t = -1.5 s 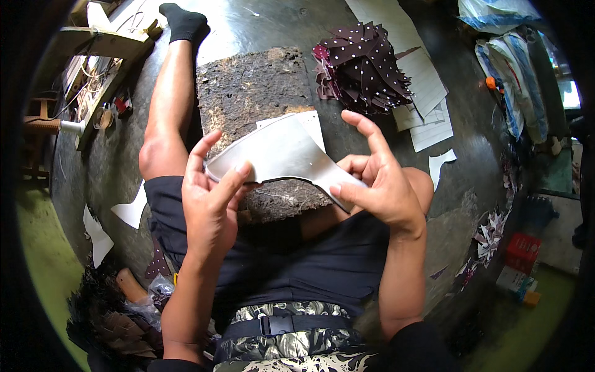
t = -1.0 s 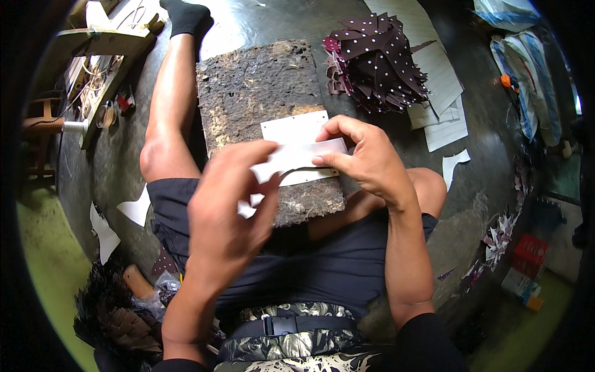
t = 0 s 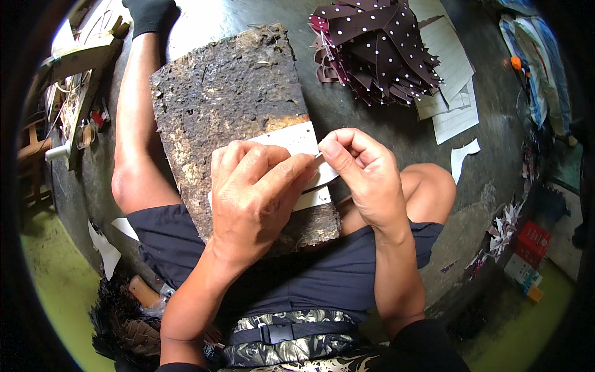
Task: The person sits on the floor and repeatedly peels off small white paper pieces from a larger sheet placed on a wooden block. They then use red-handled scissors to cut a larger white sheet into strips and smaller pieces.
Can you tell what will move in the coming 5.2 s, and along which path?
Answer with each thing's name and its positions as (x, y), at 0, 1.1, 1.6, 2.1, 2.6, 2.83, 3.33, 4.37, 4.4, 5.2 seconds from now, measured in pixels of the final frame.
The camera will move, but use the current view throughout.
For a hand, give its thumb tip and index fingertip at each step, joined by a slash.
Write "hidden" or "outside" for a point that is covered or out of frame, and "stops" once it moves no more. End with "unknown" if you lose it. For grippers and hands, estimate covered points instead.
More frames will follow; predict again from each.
white-backed curved fabric piece: (321, 174) (321, 177) (320, 176) (303, 196) (312, 200) (322, 190) (326, 188) (350, 166) (355, 164) (351, 205)
left hand: (303, 176)/(307, 160) (305, 182)/(306, 164) (301, 183)/(305, 166) (300, 185)/(306, 166) (301, 185)/(307, 167) (303, 183)/(309, 165) (303, 184)/(308, 166) (302, 187)/(320, 160) (304, 185)/(321, 157) (303, 216)/(310, 194)
right hand: (323, 145)/(319, 148) (320, 139)/(316, 152) (325, 134)/(320, 148) (327, 129)/(322, 142) (333, 122)/(330, 135) (372, 118)/(360, 118) (324, 149)/(363, 112) (356, 129)/(391, 109) (366, 126)/(402, 110) (389, 199)/(382, 176)

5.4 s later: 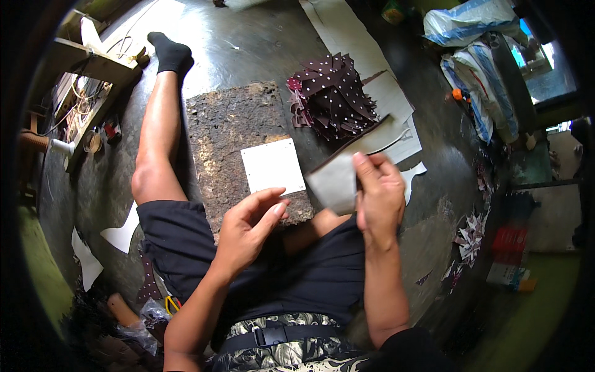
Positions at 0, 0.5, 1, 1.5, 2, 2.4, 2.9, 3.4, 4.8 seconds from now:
white-backed curved fabric piece: (121, 233) (121, 233) (119, 231) (213, 208) (219, 201) (220, 194) (219, 193) (219, 192) (289, 200)
left hand: (278, 206)/(281, 192) (144, 233)/(145, 221) (141, 218)/(132, 210) (254, 212)/(251, 190) (286, 183)/(287, 169) (287, 183)/(292, 168) (285, 187)/(292, 168) (285, 186)/(291, 170) (283, 187)/(287, 174)
right hand: (361, 153)/(361, 154) (355, 78)/(358, 68) (353, 135)/(356, 121) (288, 194)/(289, 178) (297, 175)/(296, 168) (300, 163)/(297, 165) (298, 164)/(295, 168) (295, 161)/(294, 170) (299, 153)/(296, 163)

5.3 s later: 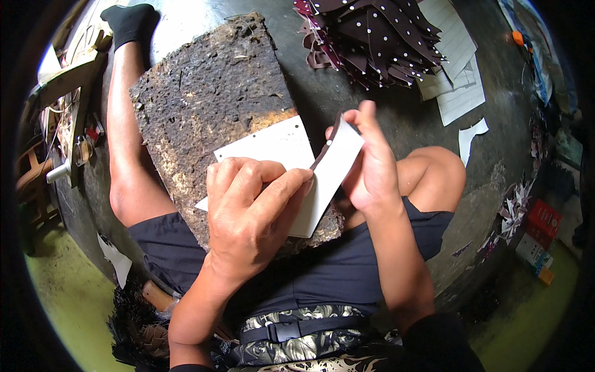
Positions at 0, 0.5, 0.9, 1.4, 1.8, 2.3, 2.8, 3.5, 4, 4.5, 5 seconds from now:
white-backed curved fabric piece: (321, 191) (318, 195) (322, 196) (322, 196) (326, 195) (329, 194) (334, 188) (334, 185) (338, 180) (326, 190) (330, 184)
right hand: (355, 110)/(345, 110) (322, 143)/(359, 105) (320, 141)/(356, 104) (315, 152)/(357, 102) (314, 149)/(354, 98) (313, 156)/(356, 100) (321, 156)/(351, 107) (324, 150)/(353, 118) (330, 148)/(352, 124) (314, 162)/(317, 158) (324, 156)/(323, 158)

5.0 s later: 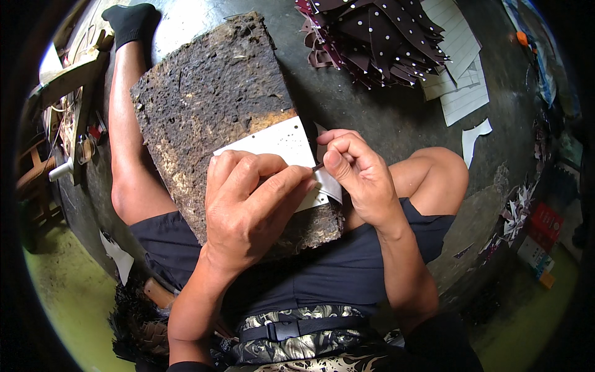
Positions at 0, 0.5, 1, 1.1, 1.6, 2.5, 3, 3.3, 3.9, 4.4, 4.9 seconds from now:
white-backed curved fabric piece: (330, 184) (330, 182) (335, 171) (347, 154) (385, 237) (328, 204) (329, 202) (327, 205) (329, 193) (330, 176) (330, 162)
left hand: (300, 187)/(301, 171) (300, 184)/(301, 174) (307, 182)/(310, 167) (310, 181)/(312, 161) (323, 253)/(323, 239) (303, 181)/(302, 164) (304, 186)/(305, 167) (306, 185)/(306, 167) (301, 187)/(301, 172) (299, 190)/(301, 177) (299, 194)/(302, 180)
right hand: (324, 157)/(324, 158) (325, 155)/(325, 158) (336, 144)/(339, 145) (355, 131)/(358, 137) (423, 214)/(443, 178) (319, 152)/(316, 150) (315, 145)/(317, 152) (323, 143)/(333, 149) (314, 142)/(321, 148) (322, 129)/(330, 132) (328, 116)/(335, 119)

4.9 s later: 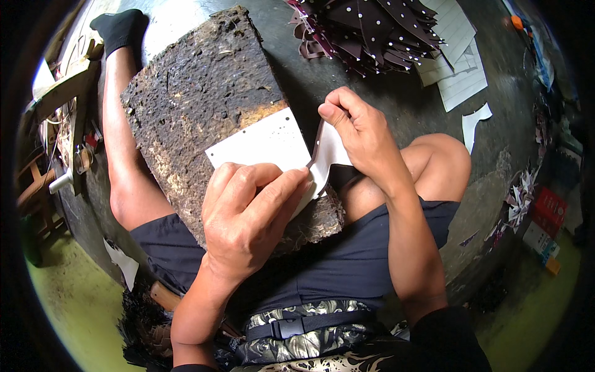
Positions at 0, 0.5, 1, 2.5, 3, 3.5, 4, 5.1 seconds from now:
wooden block with white plate: (218, 126) (218, 126) (218, 126) (218, 126) (234, 135) (234, 114) (233, 122) (233, 122)
stack of polka-dot fabric pieces: (366, 30) (366, 30) (366, 30) (366, 30) (366, 30) (366, 30) (366, 30) (353, 9)
left hand: (296, 188)/(298, 173) (294, 192)/(299, 175) (293, 195)/(307, 173) (235, 204)/(202, 183) (230, 199)/(211, 163) (224, 178)/(194, 150) outside outside
right hand: (322, 106)/(331, 109) (331, 96)/(339, 100) (341, 95)/(349, 98) (310, 171)/(304, 148) (288, 150)/(296, 142) (283, 130)/(288, 122) outside (380, 45)/(398, 2)

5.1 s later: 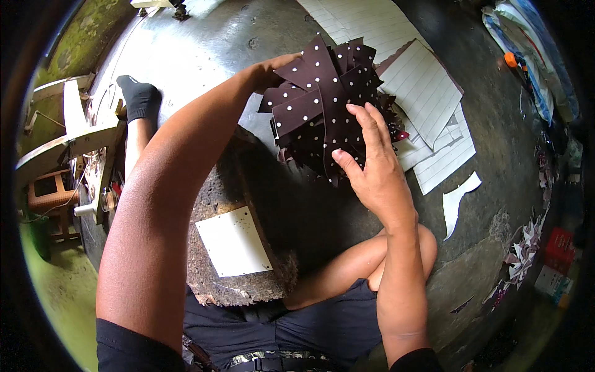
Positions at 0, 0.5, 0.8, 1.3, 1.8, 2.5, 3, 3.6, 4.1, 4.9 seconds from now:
wooden block with white plate: (228, 219) (228, 219) (228, 219) (228, 219) (228, 219) (228, 219) (228, 219) (228, 219) (213, 177) (221, 144)
stack of polka-dot fabric pieces: (327, 107) (330, 105) (333, 108) (343, 96) (194, 64) (120, 260) stops
left hand: (303, 66)/(315, 71) (303, 45)/(313, 70) (309, 40)/(322, 73) (318, 15)/(349, 54) (61, 65)/(124, 30) (109, 266)/(119, 249) (109, 278)/(124, 266) (173, 299)/(164, 294) (196, 307)/(185, 297) (214, 302)/(221, 273)
right hand: (339, 151)/(353, 104) (349, 154)/(365, 105) (352, 153)/(370, 104) (359, 145)/(394, 86) unknown

